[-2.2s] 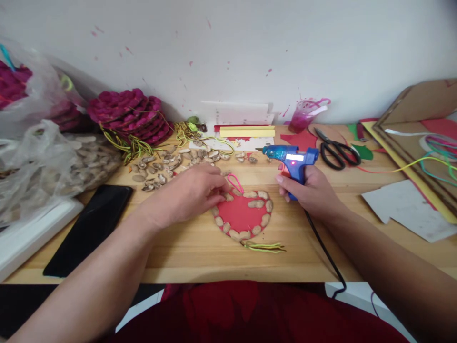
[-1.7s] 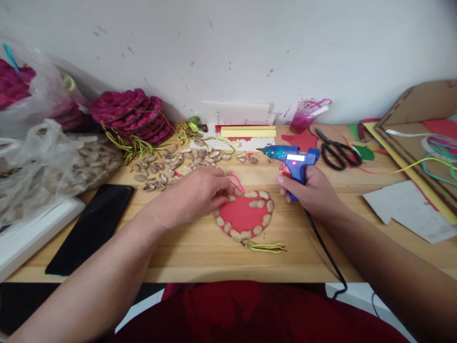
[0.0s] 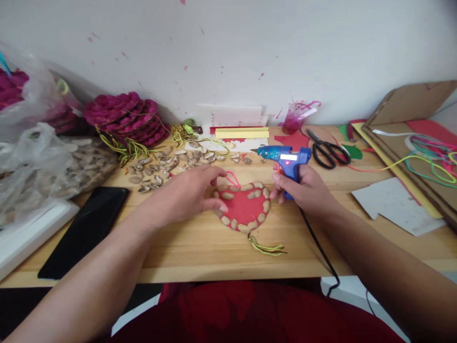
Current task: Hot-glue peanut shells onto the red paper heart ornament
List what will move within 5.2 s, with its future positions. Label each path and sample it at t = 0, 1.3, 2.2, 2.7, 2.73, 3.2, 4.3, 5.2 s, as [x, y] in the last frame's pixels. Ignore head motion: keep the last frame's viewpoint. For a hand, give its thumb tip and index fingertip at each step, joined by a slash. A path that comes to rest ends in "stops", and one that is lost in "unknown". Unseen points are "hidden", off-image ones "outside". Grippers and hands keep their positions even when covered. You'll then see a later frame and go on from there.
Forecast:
blue hot glue gun: [286, 160] [294, 142] [293, 151] [296, 149] stops
peanut shell half: [227, 195] [227, 196] [227, 196] [227, 196] [227, 196] [228, 196] [231, 194] [224, 173]
left hand: [225, 202]/[226, 179] [224, 179]/[207, 189] [218, 174]/[222, 175] [220, 169]/[219, 180] [219, 169]/[220, 179] [228, 192]/[230, 193] [230, 193]/[227, 196] [224, 173]/[223, 171]
right hand: [267, 174]/[277, 176] [278, 151]/[277, 152] [272, 160]/[279, 165] [275, 159]/[281, 164] [276, 159]/[281, 163] [275, 158]/[281, 164] [272, 159]/[279, 164] [278, 164]/[272, 167]

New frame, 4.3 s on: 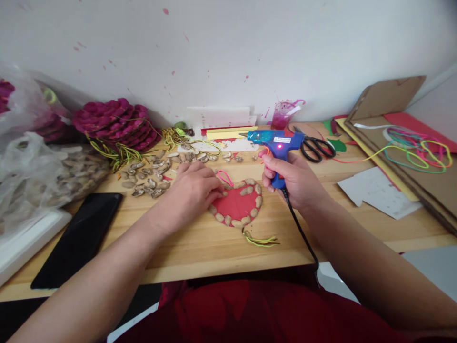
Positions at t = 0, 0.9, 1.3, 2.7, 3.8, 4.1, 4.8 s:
blue hot glue gun: [278, 145] [279, 143] [272, 165] stops
peanut shell half: [224, 192] [216, 171] [207, 160] [213, 166] stops
left hand: [223, 191]/[220, 194] [214, 171]/[214, 170] [202, 158]/[203, 157] [208, 163]/[208, 162] stops
right hand: [259, 155]/[266, 160] [263, 158]/[259, 162] [265, 174]/[255, 184] [261, 175]/[252, 187] [261, 175]/[258, 192] [261, 175]/[254, 190] [261, 176]/[255, 188]

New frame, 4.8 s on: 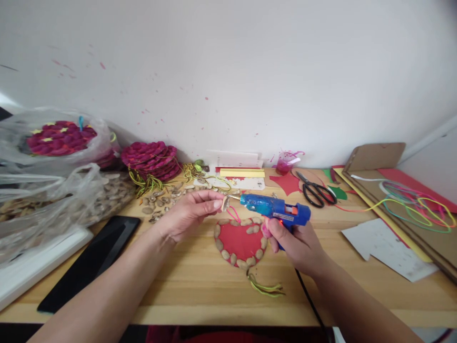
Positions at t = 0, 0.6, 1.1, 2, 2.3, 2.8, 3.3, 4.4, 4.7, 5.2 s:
blue hot glue gun: [277, 212] [278, 212] [277, 212] [270, 222] [270, 221] [270, 222] [271, 221] [271, 221] [270, 220] [269, 204]
peanut shell half: [225, 203] [225, 202] [224, 201] [221, 198] [222, 198] [221, 199] [222, 199] [220, 199] [220, 198] [235, 219]
left hand: [224, 203]/[221, 200] [223, 202]/[222, 199] [222, 202]/[221, 199] [219, 197]/[218, 192] [219, 198]/[218, 193] [220, 198]/[219, 194] [218, 198]/[218, 193] [218, 198]/[218, 193] [218, 198]/[218, 193] [231, 217]/[233, 214]
right hand: [267, 219]/[262, 229] [268, 219]/[269, 233] [267, 219]/[266, 232] [259, 231]/[265, 244] [259, 231]/[265, 243] [259, 231]/[265, 245] [258, 231]/[264, 244] [260, 229]/[266, 243] [259, 230]/[265, 243] [259, 208]/[263, 223]

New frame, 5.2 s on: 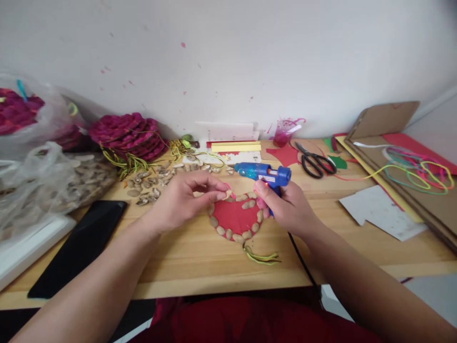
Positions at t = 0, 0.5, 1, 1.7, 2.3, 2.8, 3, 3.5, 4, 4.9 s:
peanut shell half: [228, 194] [229, 205] [228, 205] stops
left hand: [225, 193]/[226, 190] [226, 206]/[230, 206] [228, 206]/[229, 208] [228, 206]/[226, 208] [228, 205]/[226, 208] [215, 194]/[217, 194] [217, 195]/[218, 197] [223, 202]/[227, 205] [223, 202]/[227, 206] [213, 190]/[221, 193]
right hand: [254, 181]/[259, 197] [249, 187]/[250, 190] [248, 192]/[251, 195] [246, 192]/[250, 193] [246, 191]/[250, 194] [246, 191]/[250, 193] [247, 191]/[250, 194] [248, 191]/[251, 195] [248, 192]/[251, 196] [246, 189]/[249, 191]

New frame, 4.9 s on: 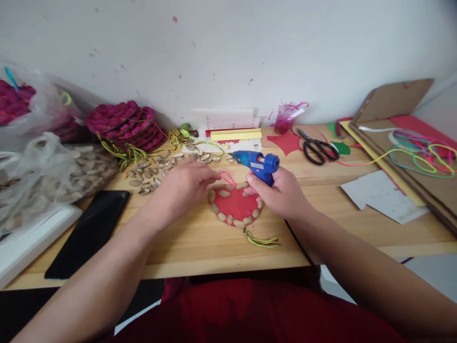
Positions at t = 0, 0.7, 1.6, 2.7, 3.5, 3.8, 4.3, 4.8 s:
blue hot glue gun: [258, 164] [262, 165] [266, 164] [272, 155] [271, 154] [270, 154] [266, 157] [262, 159]
left hand: [213, 178]/[221, 181] [220, 202]/[226, 202] [226, 208]/[226, 209] [151, 169]/[160, 168] [209, 179]/[211, 182] [206, 183]/[210, 187] [200, 175]/[206, 178] [198, 185]/[198, 187]
right hand: [246, 176]/[249, 178] [246, 176]/[250, 179] [248, 177]/[251, 177] [248, 166]/[258, 171] [252, 166]/[257, 166] [251, 168]/[258, 169] [247, 170]/[255, 171] [245, 173]/[253, 175]

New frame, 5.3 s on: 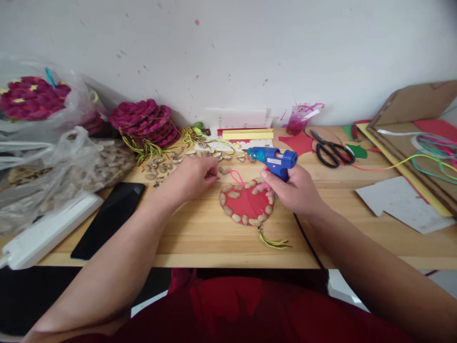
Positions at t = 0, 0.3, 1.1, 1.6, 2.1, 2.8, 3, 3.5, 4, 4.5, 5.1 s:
peanut shell half: hidden hidden hidden hidden hidden hidden [223, 181] [238, 192] [240, 192] [243, 192] hidden
left hand: [211, 176]/[213, 179] [215, 177]/[217, 178] [216, 180]/[220, 178] [220, 180]/[220, 180] [215, 172]/[217, 174] [215, 178]/[216, 179] [219, 184]/[219, 182] [236, 195]/[238, 193] [242, 194]/[243, 197] [238, 192]/[245, 192] [239, 196]/[247, 196]

